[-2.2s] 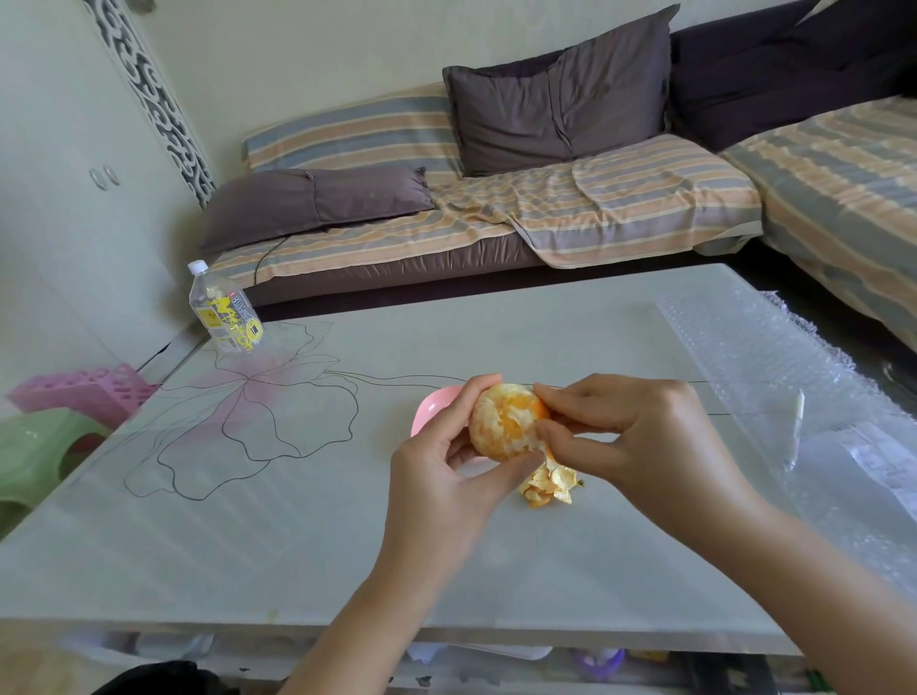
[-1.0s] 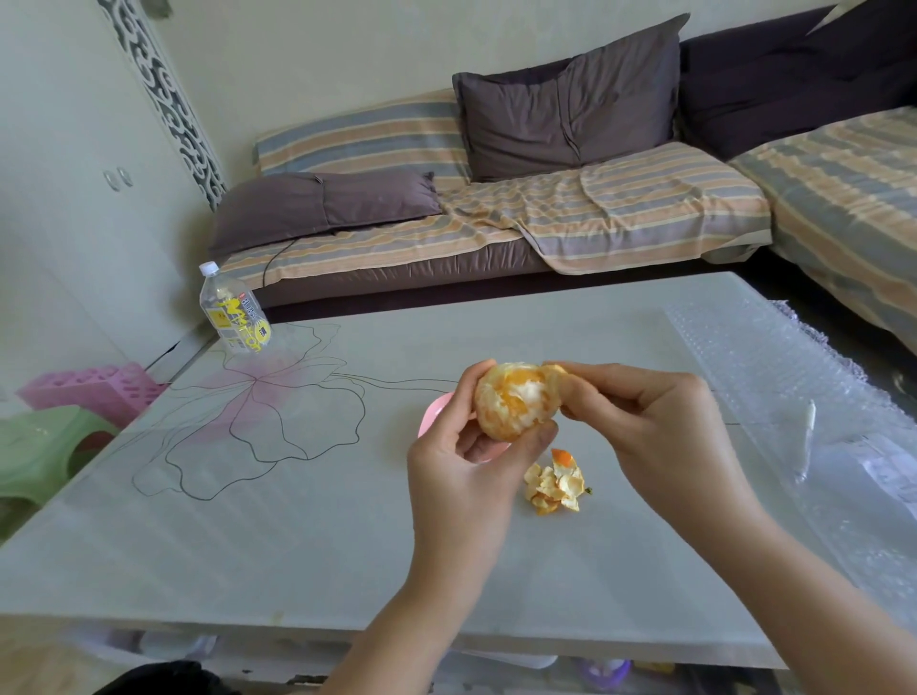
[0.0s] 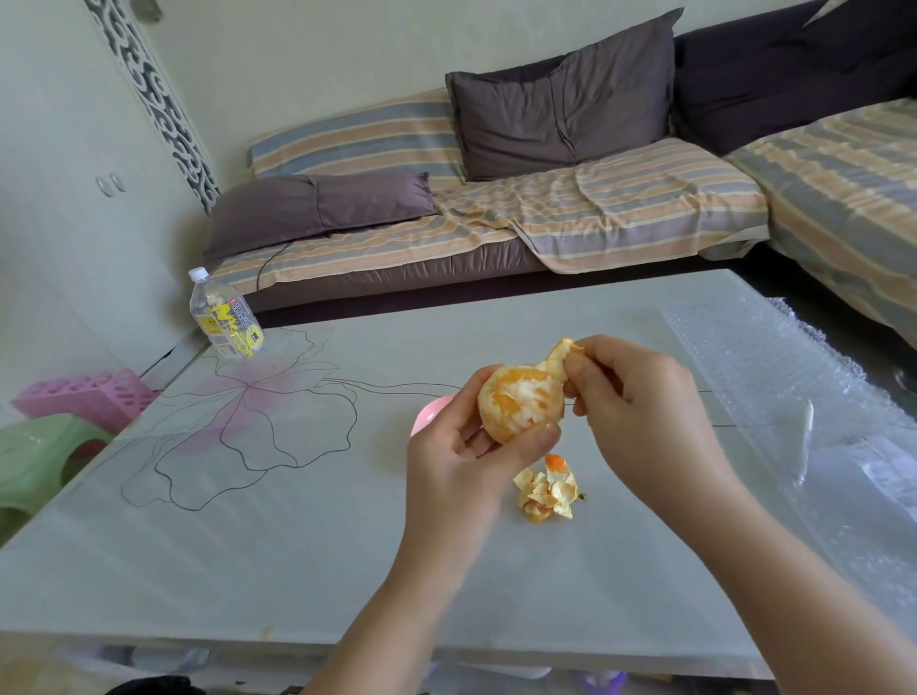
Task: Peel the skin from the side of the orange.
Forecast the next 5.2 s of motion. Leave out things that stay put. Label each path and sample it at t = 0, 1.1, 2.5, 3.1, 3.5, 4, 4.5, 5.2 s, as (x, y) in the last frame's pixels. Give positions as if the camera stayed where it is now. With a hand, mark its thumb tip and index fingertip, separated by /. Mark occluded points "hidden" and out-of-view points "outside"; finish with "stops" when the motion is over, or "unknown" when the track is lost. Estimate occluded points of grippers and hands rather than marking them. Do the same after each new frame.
orange: (520, 403) (472, 411) (484, 413) (483, 412) (481, 421) (474, 421) (471, 442) (488, 431)
small piece of orange peel: (562, 354) (542, 441) (484, 513) stops
left hand: (561, 438)/(540, 386) (492, 416)/(484, 398) (520, 454)/(499, 390) (520, 437)/(503, 391) (514, 435)/(507, 402) (495, 427)/(484, 396) (482, 442)/(491, 422) (511, 455)/(507, 405)
right hand: (570, 355)/(557, 387) (570, 425)/(552, 405) (534, 406)/(525, 424) (532, 400)/(531, 428) (523, 414)/(530, 445) (534, 413)/(527, 426) (504, 421)/(494, 408) (529, 435)/(530, 442)

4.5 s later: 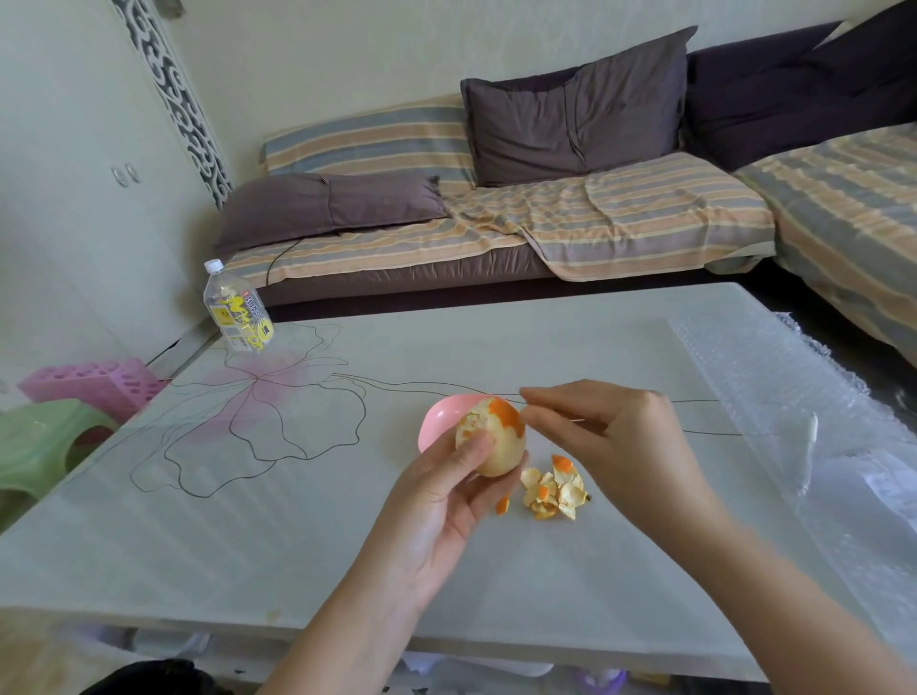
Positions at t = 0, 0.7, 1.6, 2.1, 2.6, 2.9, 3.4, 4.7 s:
orange: (490, 436) (509, 425) (510, 429) (508, 429) (530, 453) (539, 448) (529, 422) (518, 422)
left hand: (504, 434)/(508, 418) (532, 448)/(526, 401) (548, 469)/(520, 394) (540, 473)/(516, 394) (560, 511)/(537, 417) (577, 507)/(549, 409) (583, 485)/(542, 385) (538, 417)/(530, 400)
right hand: (524, 415)/(515, 403) (549, 429)/(549, 437) (558, 430)/(552, 442) (540, 436)/(529, 402) (572, 463)/(549, 446) (595, 434)/(569, 443) (569, 414)/(546, 397) (548, 402)/(546, 409)

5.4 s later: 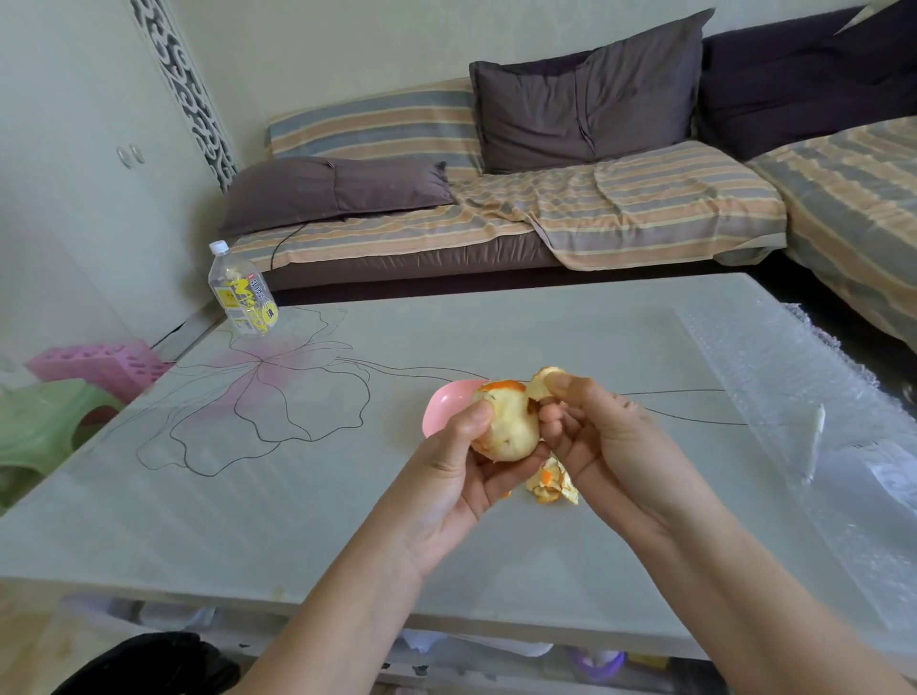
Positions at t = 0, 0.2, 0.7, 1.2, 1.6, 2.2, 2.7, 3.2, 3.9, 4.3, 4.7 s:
orange: (503, 420) (485, 416) (466, 439) (467, 436) (469, 434) (482, 416) (506, 409) (521, 386) (512, 398) (522, 389) (508, 390)
left hand: (500, 404)/(538, 400) (484, 393)/(518, 400) (470, 421)/(485, 435) (473, 423)/(486, 429) (482, 431)/(486, 423) (521, 434)/(499, 397) (545, 427)/(529, 396) (567, 410)/(526, 355) (564, 409)/(527, 368) (575, 415)/(537, 352) (551, 425)/(514, 356)
right hand: (551, 383)/(543, 396) (581, 353)/(578, 356) (579, 448)/(557, 440) (594, 444)/(559, 432) (568, 425)/(546, 424) (529, 400)/(521, 402) (547, 402)/(538, 406) (549, 370)/(555, 359) (544, 357)/(533, 365) (559, 346)/(542, 354) (517, 391)/(518, 353)

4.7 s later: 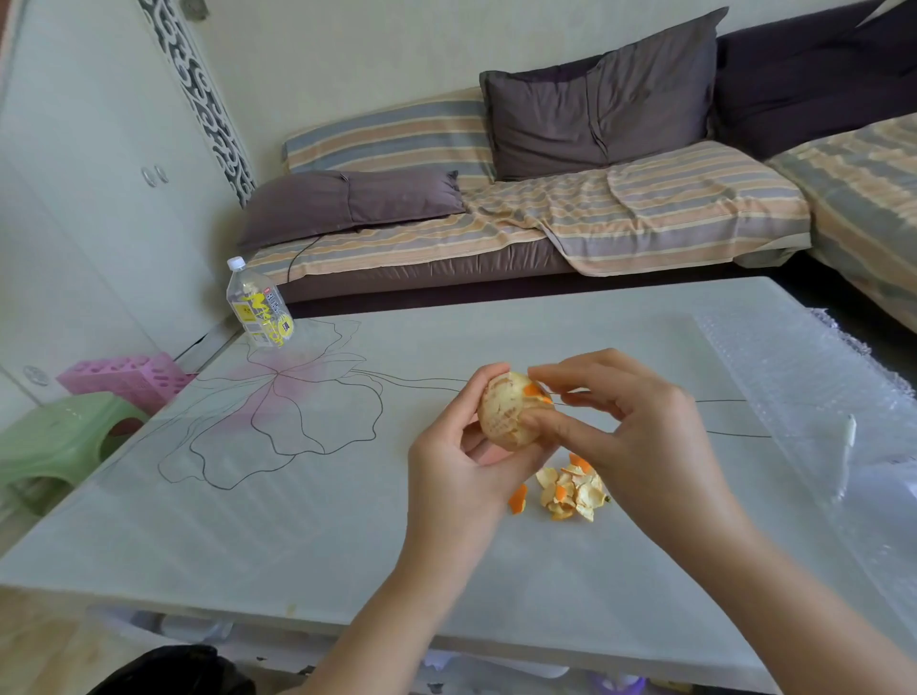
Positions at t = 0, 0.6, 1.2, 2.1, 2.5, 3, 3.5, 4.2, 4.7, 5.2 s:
orange: (514, 410) (521, 417) (521, 412) (493, 440) (494, 441) (501, 433) (508, 433) (522, 440) (479, 423) (454, 430)
left hand: (560, 445)/(521, 374) (581, 450)/(533, 378) (572, 461)/(525, 379) (540, 473)/(483, 380) (519, 474)/(500, 400) (539, 464)/(501, 396) (541, 461)/(505, 396) (571, 486)/(534, 401) (527, 464)/(482, 391) (485, 439)/(458, 408)
right hand: (523, 412)/(524, 373) (550, 374)/(551, 390) (571, 407)/(570, 418) (518, 441)/(505, 449) (536, 450)/(531, 470) (537, 432)/(530, 436) (546, 442)/(537, 439) (563, 424)/(563, 436) (576, 440)/(578, 435) (607, 462)/(573, 464)

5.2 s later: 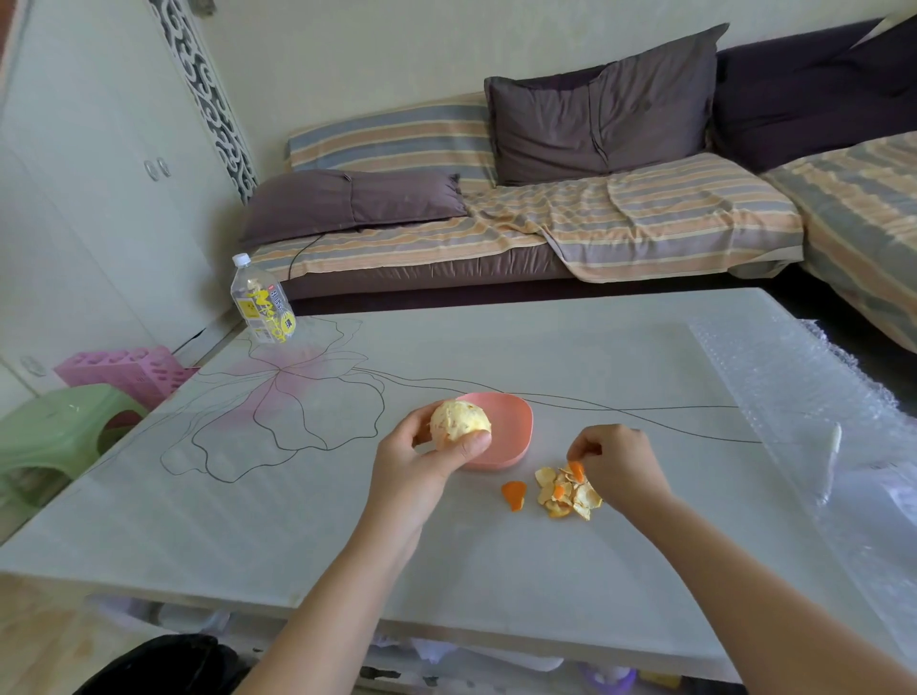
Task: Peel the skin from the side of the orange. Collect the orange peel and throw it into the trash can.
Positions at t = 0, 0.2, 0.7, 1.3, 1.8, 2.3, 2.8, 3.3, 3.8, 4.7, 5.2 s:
orange: (460, 427) (465, 432) (462, 418) (485, 421) stops
pile of orange peel: (567, 490) (567, 490) (567, 490) (563, 482) (534, 495) (584, 576) (575, 566) (556, 587) (540, 637) (527, 692) (431, 649)
small piece of orange peel: (514, 494) (514, 494) (514, 494) (514, 494) (514, 496) (561, 569) (563, 558) (539, 587) (523, 642) outside (408, 677)
left hand: (491, 437)/(464, 406) (499, 442)/(470, 416) (488, 414)/(459, 409) (487, 434)/(480, 386) (447, 535)/(440, 505) (559, 653)/(593, 676) (574, 671)/outside (561, 661)/(612, 689) (569, 663)/(606, 676) (572, 653)/(569, 650) unknown
right hand: (604, 462)/(572, 464) (609, 450)/(583, 445) (621, 448)/(600, 444) (538, 473)/(554, 451) (525, 488)/(524, 482) (576, 561)/(560, 532) (553, 537)/(575, 502) (537, 578)/(543, 565) (530, 637)/(522, 625) outside/(489, 647) (554, 604)/(527, 599)

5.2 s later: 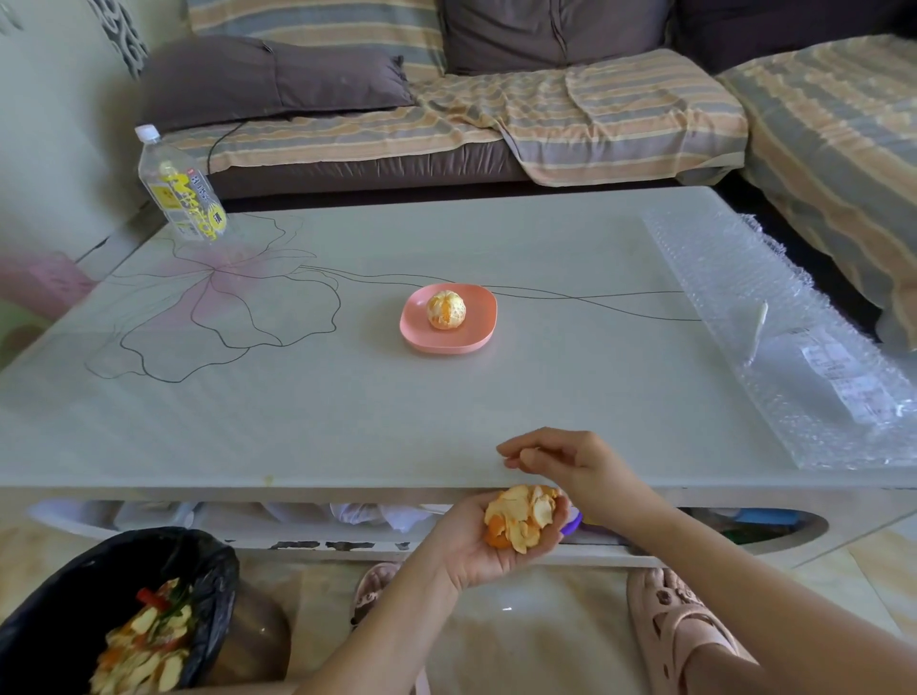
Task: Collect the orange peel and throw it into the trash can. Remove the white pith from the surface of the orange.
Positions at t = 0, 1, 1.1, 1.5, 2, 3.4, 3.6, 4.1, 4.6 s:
orange: (446, 310) (446, 310) (446, 310) (446, 310) (446, 310) (446, 309) (448, 305) (512, 305) (519, 312)
pile of orange peel: (428, 489) (200, 406) (128, 445) (81, 628) (118, 663) hidden hidden hidden hidden
small piece of orange peel: (411, 499) (186, 431) (118, 466) (80, 634) hidden hidden hidden hidden hidden
right hand: (524, 456)/(500, 453) (475, 307)/(486, 369) (452, 307)/(471, 366) (442, 389)/(461, 406) (429, 394)/(455, 416) (562, 338)/(543, 332) (560, 338)/(547, 334) (550, 295)/(545, 269) (550, 318)/(545, 304)

